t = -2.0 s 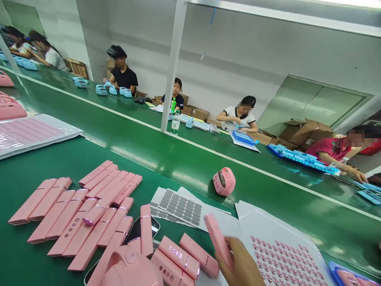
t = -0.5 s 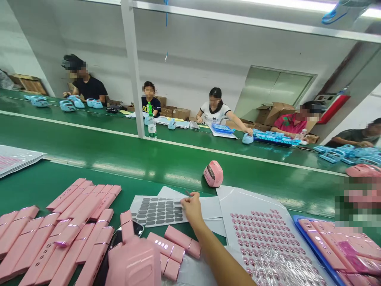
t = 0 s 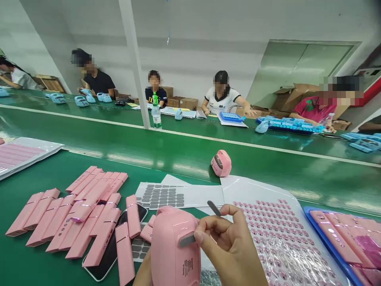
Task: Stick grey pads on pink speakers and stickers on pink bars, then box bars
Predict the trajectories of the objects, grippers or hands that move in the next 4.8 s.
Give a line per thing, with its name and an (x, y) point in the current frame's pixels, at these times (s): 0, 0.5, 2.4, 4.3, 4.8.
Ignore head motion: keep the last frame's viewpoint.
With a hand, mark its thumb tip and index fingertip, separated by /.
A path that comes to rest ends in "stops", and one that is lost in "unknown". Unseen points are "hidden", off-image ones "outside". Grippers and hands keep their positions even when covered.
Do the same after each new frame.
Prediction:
pink speaker: (175, 248) (179, 250) (173, 249) (194, 260) (194, 260)
pink speaker: (221, 164) (221, 164) (224, 204) (220, 207) (220, 207)
grey oval pad: (188, 240) (193, 239) (184, 246) hidden (207, 246)
grey oval pad: (214, 208) (219, 210) (246, 174) (216, 197) (215, 197)
left hand: (164, 227)/(174, 220) (168, 228)/(177, 222) (160, 237)/(171, 228) unknown
right hand: (197, 229)/(217, 215) (205, 228)/(223, 217) (228, 203)/(243, 179) (218, 237)/(216, 206) (212, 252)/(214, 205)

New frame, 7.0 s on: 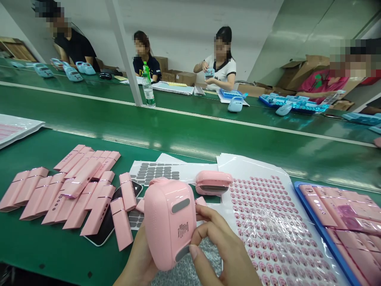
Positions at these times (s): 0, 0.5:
grey oval pad: (180, 206) (182, 195)
grey oval pad: (182, 253) (178, 246)
left hand: (167, 212)/(176, 198) (181, 221)/(183, 210)
right hand: (197, 251)/(192, 252) (191, 234)/(198, 231)

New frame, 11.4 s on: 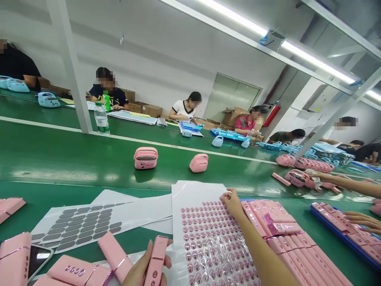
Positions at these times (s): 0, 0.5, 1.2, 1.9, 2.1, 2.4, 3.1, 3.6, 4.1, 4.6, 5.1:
pink bar with buttons: (157, 261) outside outside outside outside (164, 261) stops
pink bar with buttons: (115, 256) (115, 256) (115, 256) (115, 256) (115, 256) (116, 261) outside outside outside outside outside
round pink sticker: (227, 195) (175, 264) (168, 268) (168, 263) (165, 257) (163, 260) stops
round pink sticker: hidden hidden hidden hidden hidden (206, 200) (185, 251) outside outside outside outside
left hand: (159, 238)/(166, 240) (161, 252)/(177, 273) (161, 255)/(176, 259) (171, 255)/(167, 246) (163, 258)/(162, 238) (109, 276)/(130, 250) (140, 257)/(158, 257) (153, 280)/outside (154, 278)/outside (155, 280)/outside (152, 281)/outside
right hand: (222, 189)/(223, 188) (175, 259)/(192, 247) (174, 258)/(191, 250) (201, 206)/(204, 201) (202, 197)/(203, 193) (201, 197)/(201, 196) (189, 242)/(202, 233) (172, 277)/(189, 263) (176, 282)/(183, 263) (176, 284)/(181, 267) (185, 246)/(188, 239)

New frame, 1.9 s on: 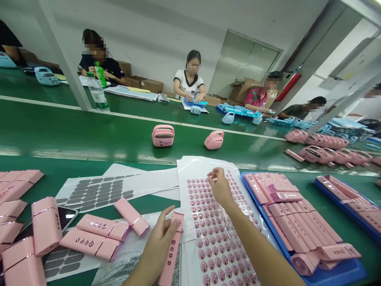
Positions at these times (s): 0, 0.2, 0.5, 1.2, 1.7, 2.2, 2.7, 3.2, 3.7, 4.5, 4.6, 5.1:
pink bar with buttons: (171, 249) (172, 240) stops
pink bar with buttons: (132, 217) (132, 217) (133, 216) (154, 247) (168, 270) (169, 274) (169, 275) (165, 275) (160, 248) (154, 253) stops
round pink sticker: hidden hidden (211, 172) (192, 212) (178, 240) (178, 241) (178, 243) (174, 242) (168, 236) (160, 228) stops
left hand: (179, 216)/(176, 209) (173, 218)/(170, 203) (128, 230)/(143, 212) (152, 217)/(168, 217) (165, 233)/(184, 278) (165, 232)/(185, 279) (167, 233)/(186, 280) (164, 234)/(185, 254) (158, 223)/(154, 215) (81, 251)/(100, 237) (78, 257)/(102, 238) (112, 236)/(109, 228)
right hand: (207, 177)/(209, 173) (208, 170)/(209, 167) (206, 170)/(206, 169) (196, 206)/(208, 199) (181, 231)/(196, 221) (185, 235)/(191, 222) (185, 237)/(189, 224) (192, 208)/(195, 203) (208, 170)/(210, 165) (226, 167)/(227, 166) (225, 166)/(227, 166) (229, 163)/(236, 159)

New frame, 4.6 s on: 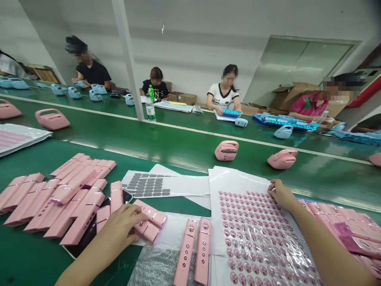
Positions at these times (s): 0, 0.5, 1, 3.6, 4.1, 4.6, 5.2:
pink bar with buttons: (145, 229) (155, 225) (206, 251) (185, 246) (185, 246) (185, 246) hidden
pink bar with buttons: (150, 214) (150, 214) (150, 214) (152, 208) hidden hidden (183, 257)
round pink sticker: (270, 189) (273, 187) (211, 239) (185, 230) (185, 230) (185, 230) hidden
round pink sticker: hidden hidden hidden hidden hidden (253, 191) (224, 222)
left hand: (132, 231)/(148, 222) (162, 221)/(158, 214) (215, 259)/(212, 241) (162, 218)/(168, 206) unknown
right hand: (265, 184)/(267, 185) (271, 181)/(282, 178) (218, 229)/(230, 217) unknown

